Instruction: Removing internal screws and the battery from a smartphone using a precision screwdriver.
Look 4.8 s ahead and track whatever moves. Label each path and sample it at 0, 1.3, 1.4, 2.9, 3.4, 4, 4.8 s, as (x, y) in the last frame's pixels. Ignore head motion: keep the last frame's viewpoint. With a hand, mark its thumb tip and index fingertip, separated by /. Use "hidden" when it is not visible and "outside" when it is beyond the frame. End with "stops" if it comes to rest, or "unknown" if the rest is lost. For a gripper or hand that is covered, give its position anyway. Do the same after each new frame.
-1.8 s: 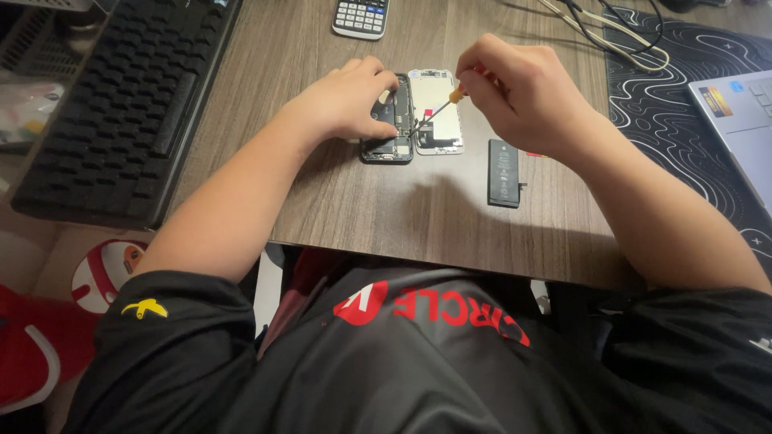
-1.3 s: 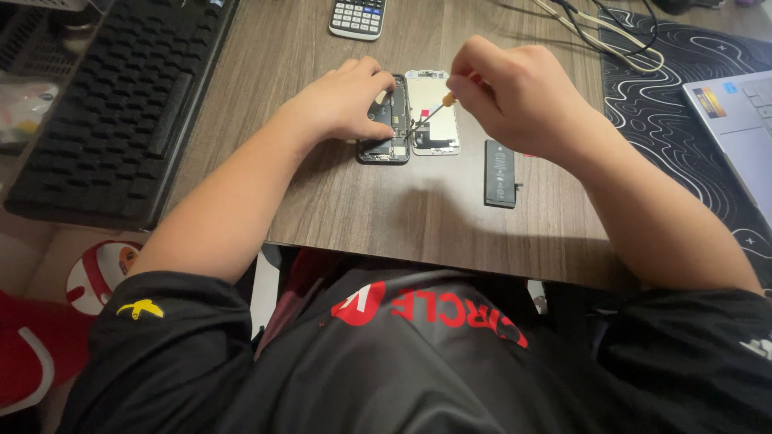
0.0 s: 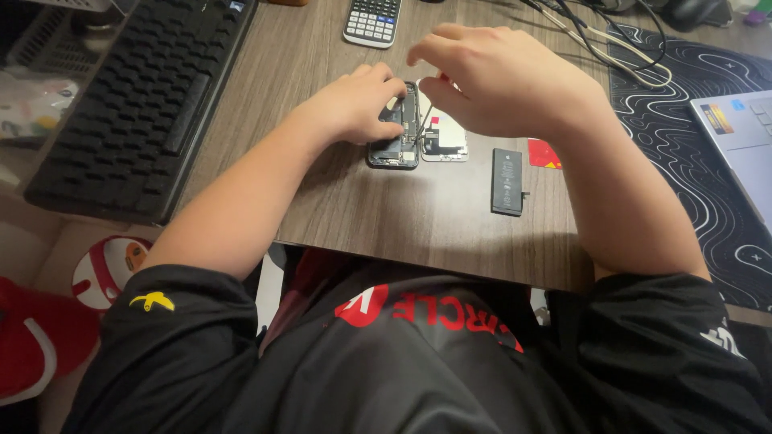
right hand: (432, 82)/(415, 66) (430, 67)/(453, 88) (425, 69)/(449, 83) (443, 80)/(412, 76) (419, 74)/(435, 87) (435, 87)/(404, 77) (419, 87)/(426, 78)

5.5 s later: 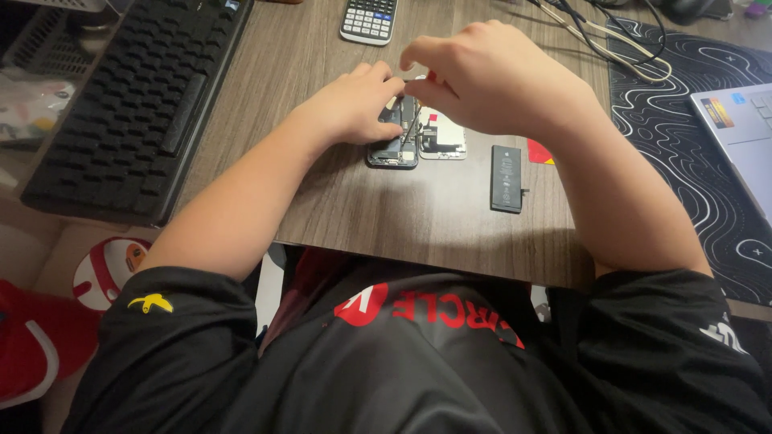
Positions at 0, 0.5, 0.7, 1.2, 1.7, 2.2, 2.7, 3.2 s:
right hand: (407, 88)/(412, 72) (418, 97)/(385, 76) (408, 94)/(401, 77) (419, 80)/(396, 82) (423, 85)/(400, 65) (411, 88)/(412, 78) (439, 90)/(402, 84) (415, 93)/(417, 81)

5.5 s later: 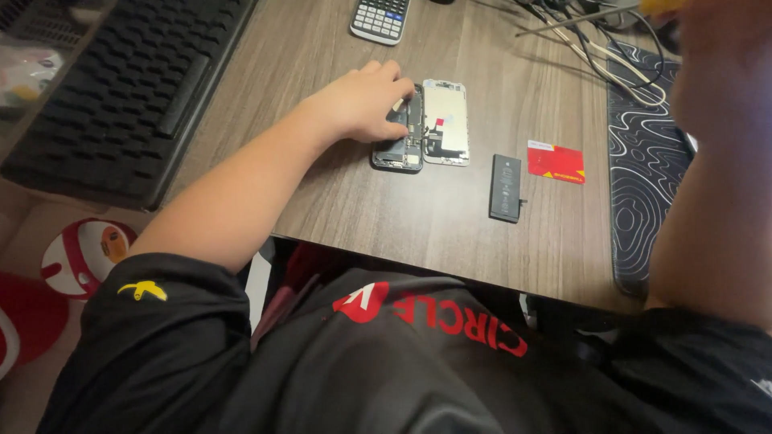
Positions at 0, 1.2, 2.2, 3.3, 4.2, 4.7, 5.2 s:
yellow-handled screwdriver: (633, 8) (522, 160) (550, 142) (456, 100) (451, 100) (451, 110) (551, 108)
opened black smartphone body: (399, 127) (400, 128) (412, 172) (412, 182) (411, 181) (418, 189) (395, 161)
black phone battery: (505, 188) (506, 186) (507, 175) (416, 145) (416, 145) (425, 152) (449, 109)
left hand: (408, 134)/(409, 100) (400, 137)/(411, 89) (412, 156)/(429, 118) (394, 131)/(381, 121) (396, 131)/(381, 120) (403, 132)/(388, 114) (431, 210)/(380, 141)
right hand: (712, 44)/outside (502, 227)/(522, 171) (527, 164)/(537, 155) (430, 116)/(436, 119) (429, 117)/(430, 119) (436, 127)/(440, 133) (501, 103)/(498, 105)

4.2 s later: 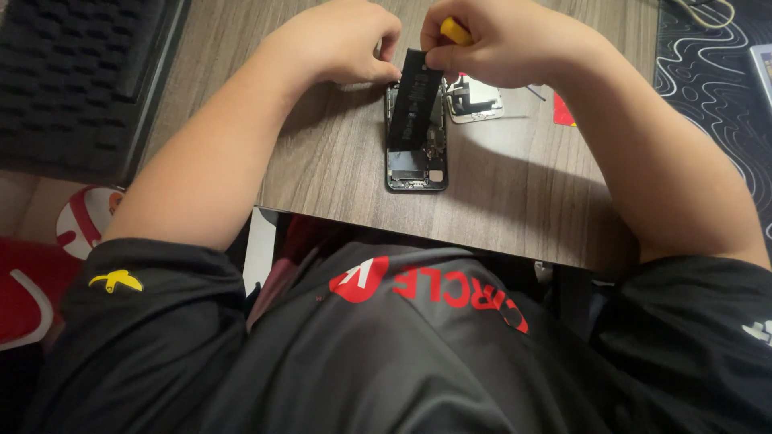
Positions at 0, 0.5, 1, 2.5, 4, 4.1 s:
yellow-handled screwdriver: (461, 35) (461, 49) (586, 39) hidden (516, 136) (514, 137)
opened black smartphone body: (416, 137) (424, 147) (393, 117) (430, 150) (431, 158) (431, 159)
black phone battery: (414, 101) (427, 108) (458, 45) (511, 80) stops
left hand: (397, 79)/(378, 66) (404, 80)/(386, 58) (437, 174)/(374, 94) (390, 179)/(394, 154) (390, 182)/(393, 168) (391, 183)/(393, 168)
right hand: (435, 60)/(436, 62) (443, 72)/(448, 79) (524, 35)/(520, 38) unknown

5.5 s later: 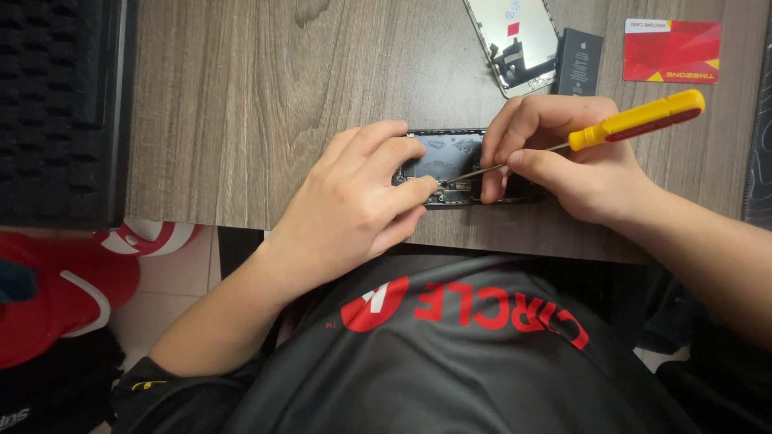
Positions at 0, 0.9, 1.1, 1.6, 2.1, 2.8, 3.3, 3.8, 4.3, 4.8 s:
yellow-handled screwdriver: (574, 142) (577, 141) (577, 142) (576, 141) (592, 126) (596, 124) (582, 149) (578, 152) stops
right hand: (501, 153)/(508, 169) (501, 152)/(507, 169) (500, 153)/(507, 168) (500, 154)/(508, 169) (519, 138)/(525, 147) (522, 142)/(528, 145) (506, 154)/(511, 170) (504, 155)/(507, 173) stops

